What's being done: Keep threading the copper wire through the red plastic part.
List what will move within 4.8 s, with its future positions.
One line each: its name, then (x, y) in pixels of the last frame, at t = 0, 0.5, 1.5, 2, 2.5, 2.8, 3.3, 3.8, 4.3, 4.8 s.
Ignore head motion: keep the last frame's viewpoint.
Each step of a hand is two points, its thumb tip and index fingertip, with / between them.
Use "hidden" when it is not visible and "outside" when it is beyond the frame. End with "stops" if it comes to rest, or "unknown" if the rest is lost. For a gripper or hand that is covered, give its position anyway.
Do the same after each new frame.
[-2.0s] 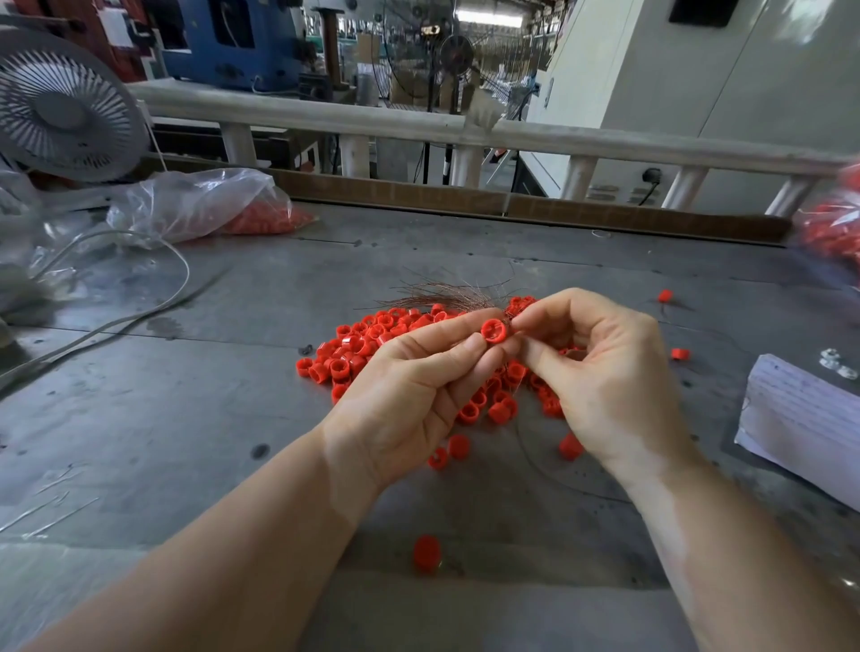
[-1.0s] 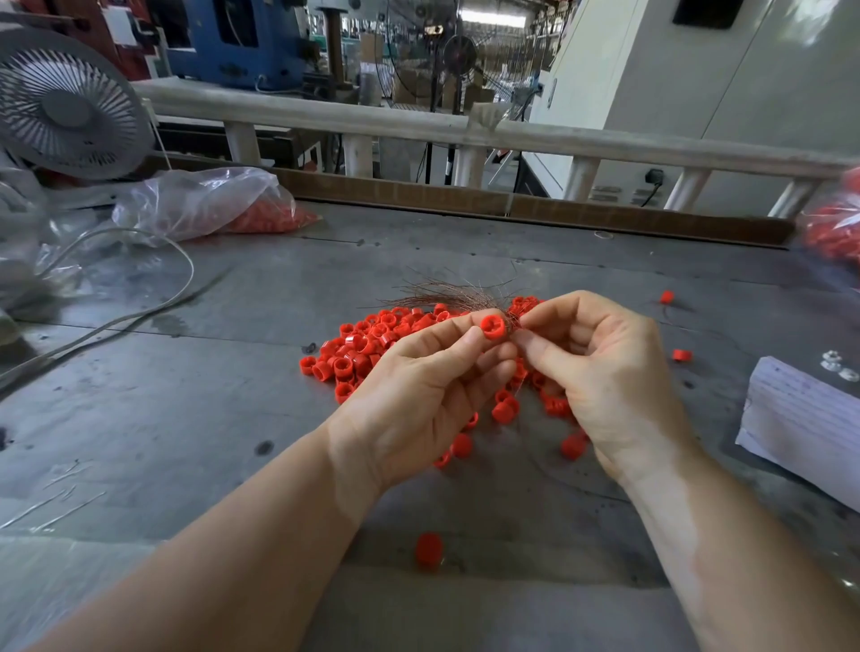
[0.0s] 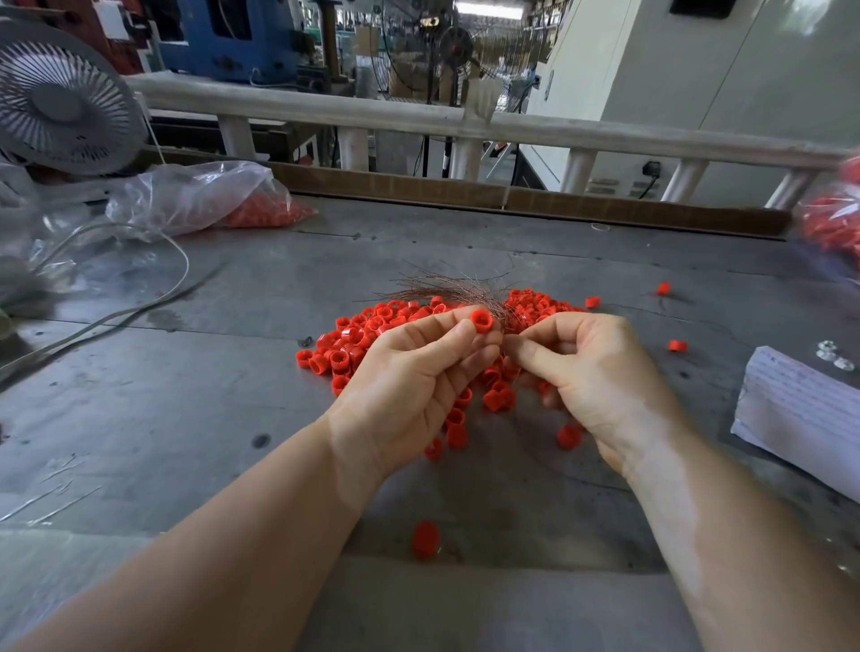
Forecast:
small red plastic insert: hidden hidden (521, 326) (509, 319) (517, 319) (525, 319) (530, 318) (522, 320) (506, 328) (500, 319)
thin copper wire: (504, 339) (510, 356) (512, 382) stops
left hand: (473, 322)/(493, 316) (474, 330)/(487, 319) (478, 331)/(496, 316) stops
right hand: (494, 337)/(507, 354) (527, 374)/(518, 366) (524, 341)/(510, 327) (503, 325)/(511, 322) (516, 319)/(516, 301) (527, 320)/(517, 307) (530, 319)/(524, 304) (525, 322)/(529, 306) (507, 331)/(501, 319) (488, 322)/(498, 316)

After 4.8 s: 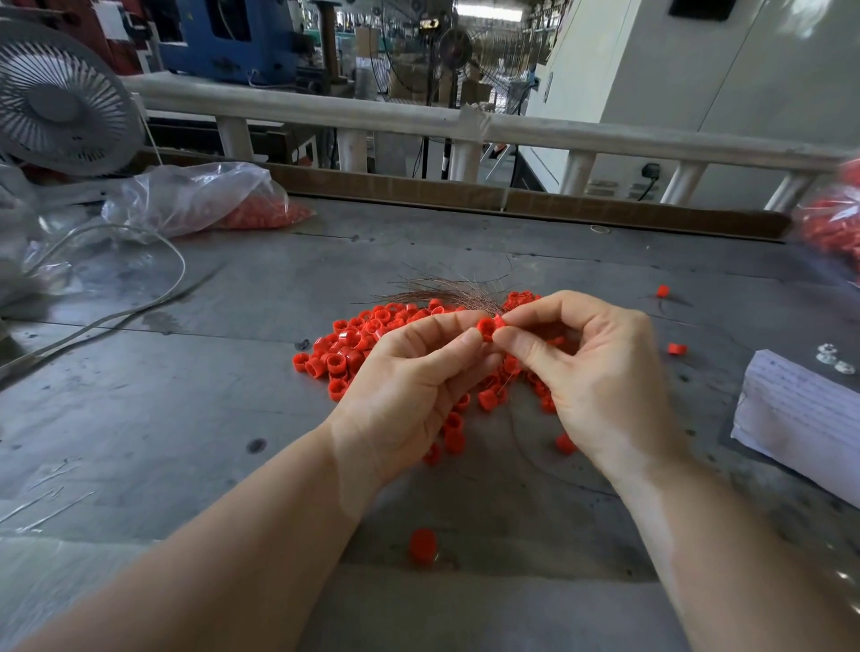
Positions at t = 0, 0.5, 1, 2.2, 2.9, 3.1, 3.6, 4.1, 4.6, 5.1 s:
right hand: (486, 326)/(497, 320) (495, 321)/(497, 314) (505, 315)/(502, 312) (508, 316)/(514, 327) stops

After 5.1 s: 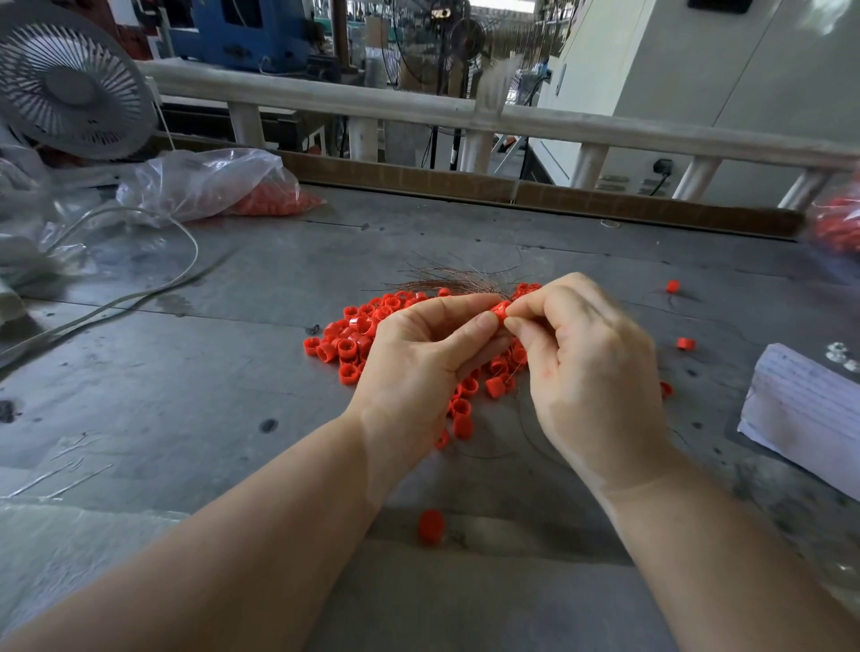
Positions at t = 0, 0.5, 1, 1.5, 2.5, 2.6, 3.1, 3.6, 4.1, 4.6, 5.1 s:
small red plastic insert: (505, 308) (507, 305) (507, 304) (507, 303) (508, 309) (508, 310) (508, 311) (504, 306) (503, 307) (517, 298) (523, 294)
red plastic cap: (441, 438) (441, 438) (441, 438) (441, 438) (441, 438) (441, 438) (441, 438) (441, 453) (473, 495) stops
right hand: (520, 309)/(520, 317) (520, 307)/(518, 315) (517, 308)/(515, 314) (513, 303)/(511, 300) (520, 307)/(517, 316) (520, 308)/(517, 317) (516, 315)/(514, 320) (514, 307)/(511, 316) (512, 307)/(508, 309) (520, 292)/(515, 297) (525, 289)/(522, 294)

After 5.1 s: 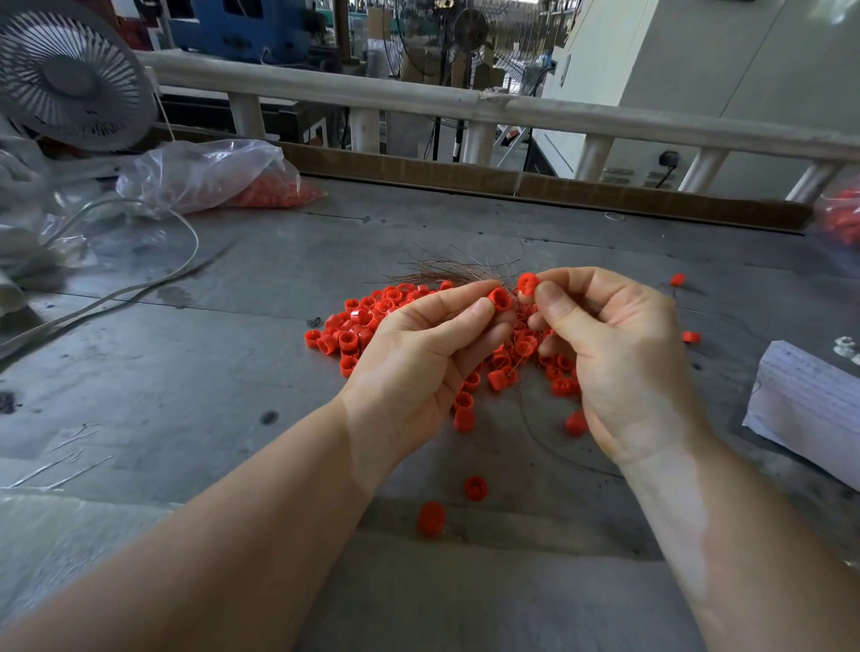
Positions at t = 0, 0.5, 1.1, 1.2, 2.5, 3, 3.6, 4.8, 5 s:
small red plastic insert: (527, 285) (525, 285) (511, 297) (511, 297) (510, 300) (512, 294) (513, 294) (503, 307) (504, 309)
right hand: (529, 281)/(525, 285) (531, 281)/(526, 287) (526, 291)/(526, 302) (527, 293)/(527, 303) (530, 295)/(523, 307) (537, 290)/(528, 297) (537, 292)/(528, 295) (514, 306)/(510, 310) (516, 306)/(511, 312)

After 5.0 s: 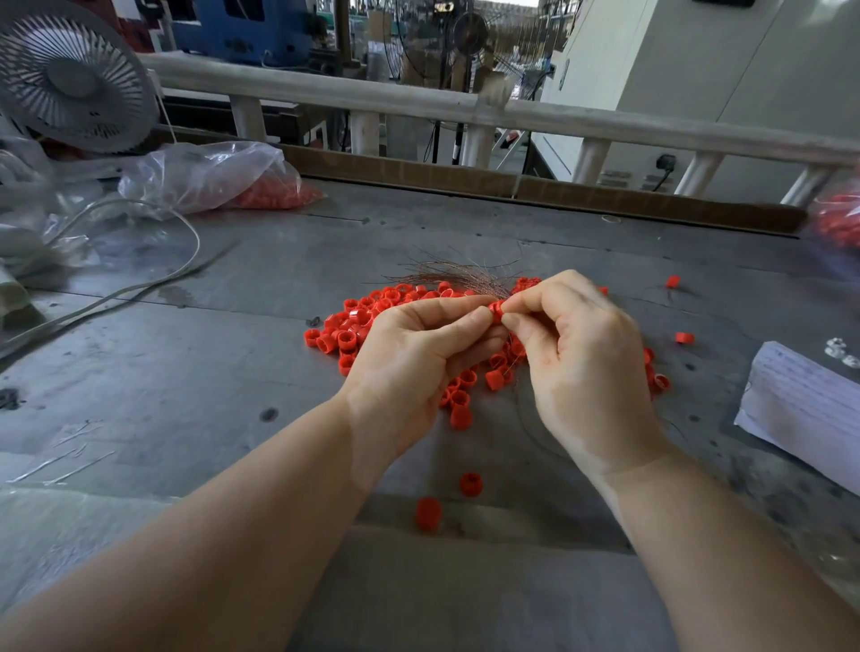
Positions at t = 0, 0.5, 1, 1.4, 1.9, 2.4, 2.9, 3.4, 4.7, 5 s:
small red plastic insert: (500, 309) (497, 309) (499, 308) (500, 306) (499, 306) (496, 312) (509, 298) (514, 296) (504, 304) (503, 305)
right hand: (512, 306)/(507, 312) (506, 310)/(499, 314) (511, 308)/(507, 311) (514, 308)/(510, 312) (512, 305)/(508, 309) (501, 310)/(494, 314) (513, 291)/(508, 295) (517, 288)/(512, 294) (514, 298)/(512, 306) (515, 301)/(513, 308)

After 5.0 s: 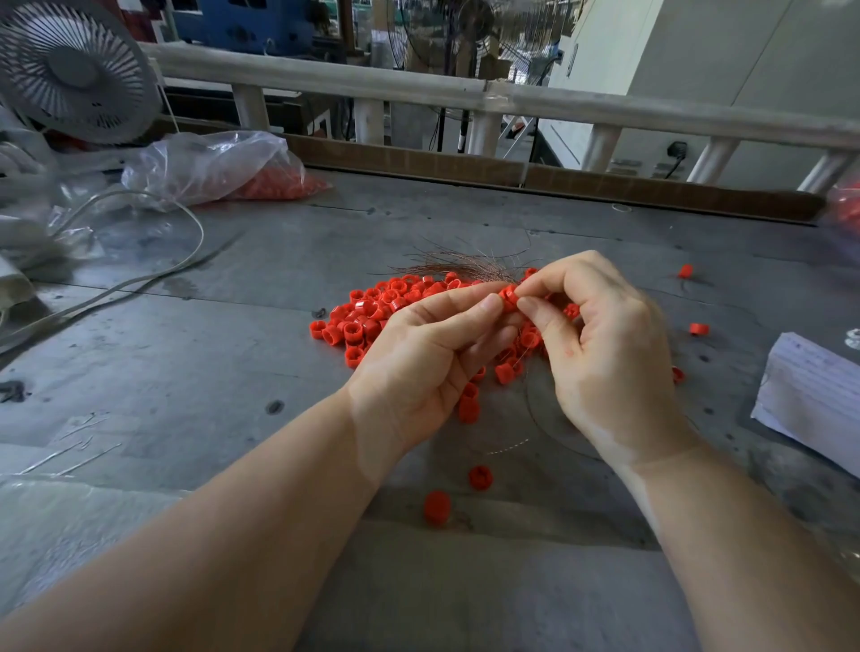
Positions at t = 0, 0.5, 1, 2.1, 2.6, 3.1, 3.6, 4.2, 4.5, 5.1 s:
red plastic cap: (507, 297) (509, 294) (509, 289) (515, 278) (509, 279) (507, 291) (505, 308) (507, 315) (509, 315) (522, 313)
small red plastic insert: (513, 294) (515, 292) (522, 287) (526, 278) (514, 278) (511, 288) (508, 307) (510, 314) (512, 313) hidden
thin copper wire: (525, 376) (525, 371) (523, 364) (524, 358) (523, 361) (524, 365) (499, 341) (498, 341) (498, 341) (510, 332)
left hand: (497, 306)/(513, 287) (503, 307)/(515, 282) (506, 301)/(509, 272) (514, 295)/(522, 270) (508, 294)/(520, 270) (503, 302)/(521, 289) (504, 313)/(513, 305) (492, 312)/(508, 310) (494, 316)/(513, 313) (515, 310)/(521, 300)
right hand: (525, 291)/(523, 298) (516, 294)/(519, 297) (510, 292)/(524, 279) (517, 285)/(528, 262) (510, 285)/(512, 252) (512, 291)/(506, 278) (505, 319)/(507, 304) (505, 320)/(511, 319) (505, 321)/(511, 320) (512, 311)/(512, 302)

